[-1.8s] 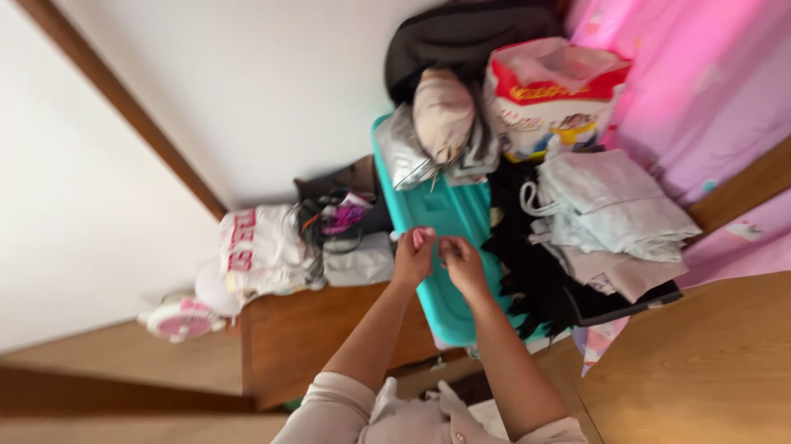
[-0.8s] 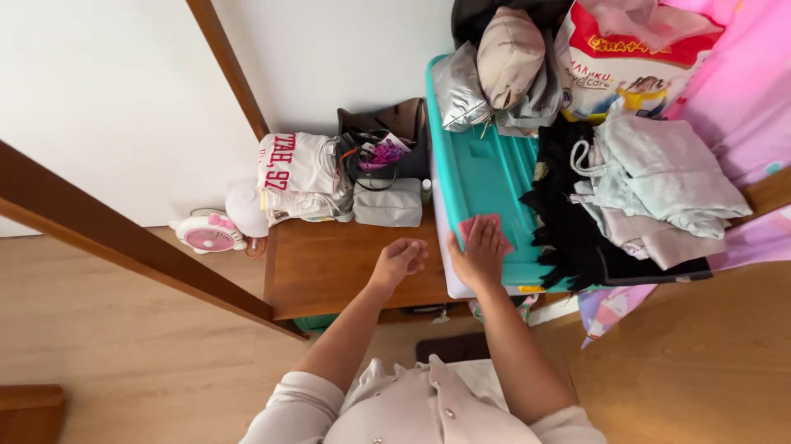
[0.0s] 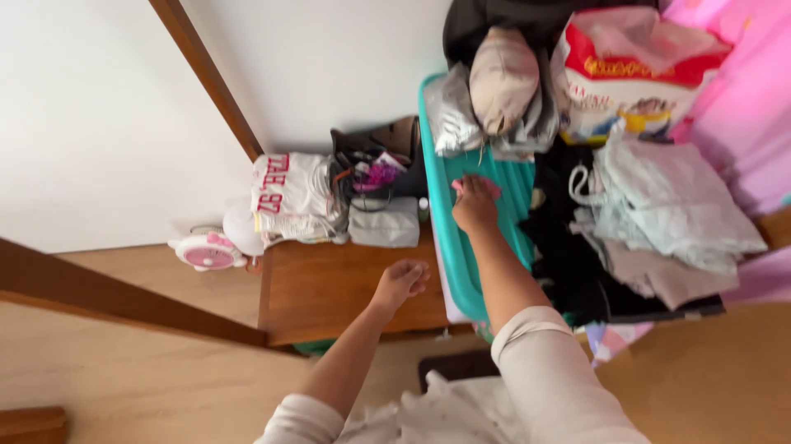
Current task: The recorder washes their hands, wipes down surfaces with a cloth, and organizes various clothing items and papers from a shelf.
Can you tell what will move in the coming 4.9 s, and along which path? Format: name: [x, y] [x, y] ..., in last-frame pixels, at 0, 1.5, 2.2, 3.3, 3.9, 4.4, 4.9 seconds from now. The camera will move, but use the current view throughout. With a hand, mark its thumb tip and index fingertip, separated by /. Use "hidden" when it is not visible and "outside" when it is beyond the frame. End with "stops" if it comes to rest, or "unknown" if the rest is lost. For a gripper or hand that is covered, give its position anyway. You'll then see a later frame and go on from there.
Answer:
small pink cloth: [476, 187] [552, 321] [407, 293] [259, 228] hidden hidden hidden
left hand: [419, 266]/[426, 268] [471, 330]/[478, 331] [387, 301]/[403, 282] [257, 224]/[285, 207] unknown
right hand: [459, 192]/[466, 177] [544, 320]/[540, 309] [426, 281]/[413, 274] [245, 281]/[245, 247] unknown

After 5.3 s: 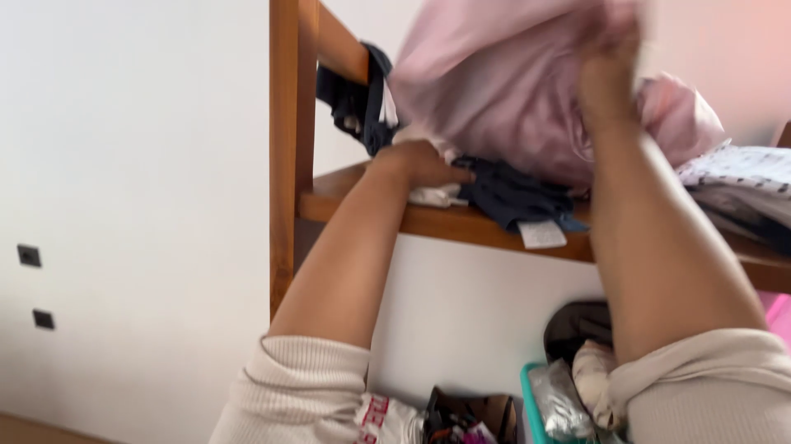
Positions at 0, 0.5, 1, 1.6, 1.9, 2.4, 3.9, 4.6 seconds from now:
small pink cloth: hidden hidden hidden [513, 108] [485, 150] [392, 59] [371, 104] [395, 87]
pink fabric storage bag: [519, 86] [500, 143] [519, 137] [662, 69] [723, 76] [717, 90] [707, 97] [726, 47]
navy blue garment: [517, 197] [517, 197] [517, 197] [517, 197] [502, 173] [482, 95] [349, 23] [424, 5]
cream white garment: [430, 179] [432, 186] [432, 186] [432, 186] [432, 186] [432, 186] [465, 67] [460, 81]
left hand: [471, 180]/[438, 164] [403, 180]/[378, 159] [451, 97]/[452, 101] [551, 144]/[512, 121] [479, 180]/[474, 167] [429, 50]/[419, 33] [345, 34]/[384, 31] [360, 22]/[367, 26]
right hand: [592, 30]/[591, 31] [522, 180]/[533, 90] [535, 171]/[564, 60] [676, 52]/[691, 55] [729, 46]/[745, 52] [735, 46]/[760, 45] [723, 62]/outside [695, 35]/outside

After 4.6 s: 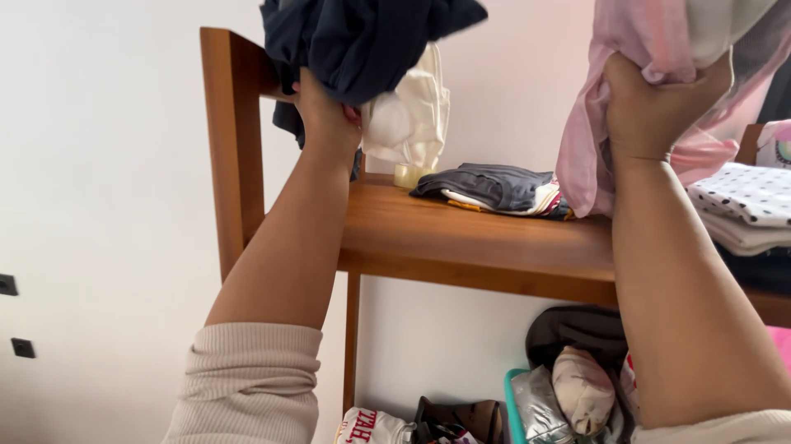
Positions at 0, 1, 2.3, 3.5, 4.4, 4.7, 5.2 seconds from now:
small pink cloth: [352, 115] [307, 75] [375, 80] hidden [530, 127] [501, 97] [500, 90]
pink fabric storage bag: [655, 80] hidden [359, 182] stops
navy blue garment: [365, 43] [371, 62] [465, 94] [466, 102] [471, 181] stops
cream white garment: [408, 113] [391, 111] [436, 153] [497, 152] [596, 156] [586, 184] [576, 175]
left hand: [311, 54]/[321, 56] [322, 45]/[331, 49] [396, 58]/[404, 59] [424, 62]/[444, 60] [550, 157]/[523, 99] [531, 113]/[513, 100] [536, 109]/[498, 94]

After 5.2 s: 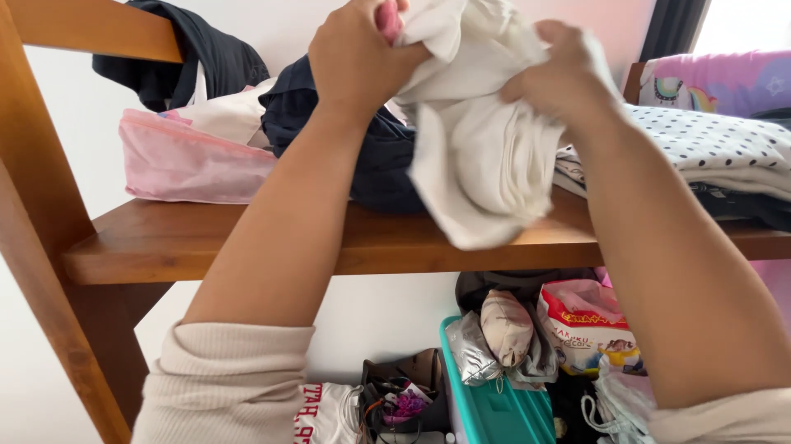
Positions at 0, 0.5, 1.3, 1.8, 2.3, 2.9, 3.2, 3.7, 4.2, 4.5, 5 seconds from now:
small pink cloth: [388, 19] [379, 24] [302, 73] [325, 301] outside outside outside outside outside outside outside
navy blue garment: [358, 142] [358, 142] [341, 140] [420, 334] outside outside outside outside outside outside outside
cream white garment: [482, 123] [670, 77] [580, 137] [580, 137] hidden hidden hidden hidden hidden hidden hidden
left hand: [433, 43]/[386, 24] [414, 26]/[380, 41] [324, 94]/[309, 95] [338, 210]/[348, 183] outside outside outside outside outside outside outside
right hand: [497, 93]/[539, 17] [618, 65]/[643, 75] [389, 167]/[384, 115] [576, 270]/[568, 229] outside outside outside outside outside outside outside

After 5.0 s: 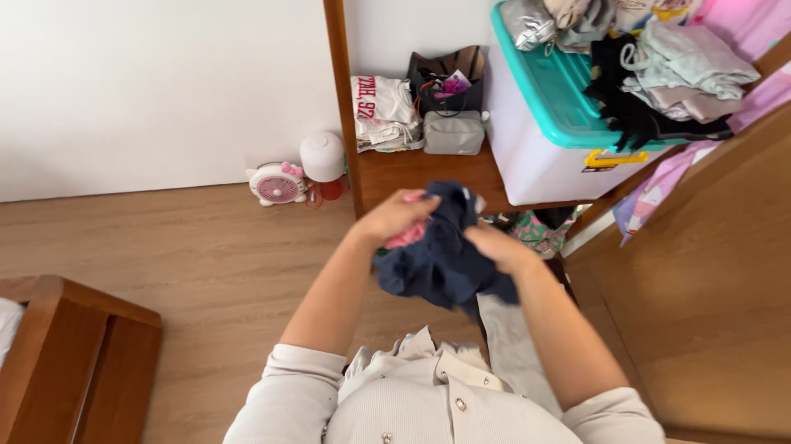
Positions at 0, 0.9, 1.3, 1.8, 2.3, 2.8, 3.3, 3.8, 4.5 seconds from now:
small pink cloth: [408, 228] [326, 236] [332, 223] [420, 244] [414, 276] [422, 264] [480, 327] outside outside
navy blue garment: [442, 253] [444, 237] [475, 270] [464, 262] [459, 245] [431, 254] [537, 380] outside outside
left hand: [433, 193]/[428, 208] [352, 198]/[355, 208] [362, 220]/[367, 211] [440, 217]/[440, 214] [452, 257]/[450, 241] [452, 234]/[454, 240] [516, 305]/[526, 313] outside outside
right hand: [461, 221]/[455, 209] [508, 219]/[500, 219] [513, 219]/[505, 223] [513, 214]/[507, 200] [482, 226]/[471, 215] [431, 297]/[458, 238] [587, 410]/[562, 377] outside unknown

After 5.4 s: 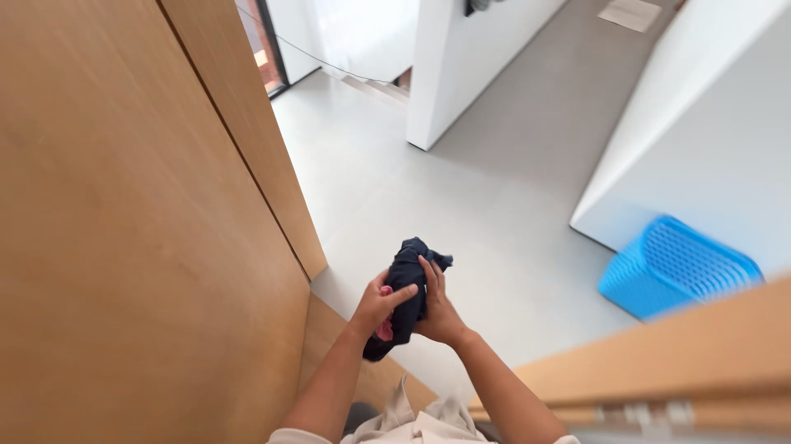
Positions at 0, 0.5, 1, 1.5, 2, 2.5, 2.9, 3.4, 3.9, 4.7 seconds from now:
small pink cloth: [384, 321] [404, 134] [459, 25] outside outside outside outside outside hidden hidden
navy blue garment: [408, 290] [430, 164] [506, 32] outside outside outside outside outside hidden hidden
left hand: [414, 288]/[410, 272] [407, 116]/[410, 122] [460, 12]/[462, 18] outside outside outside outside outside [454, 94]/[442, 104] [434, 305]/[429, 325]
right hand: [400, 327]/[420, 258] [445, 133]/[449, 118] outside outside outside outside outside outside [455, 83]/[444, 83] [390, 307]/[387, 322]

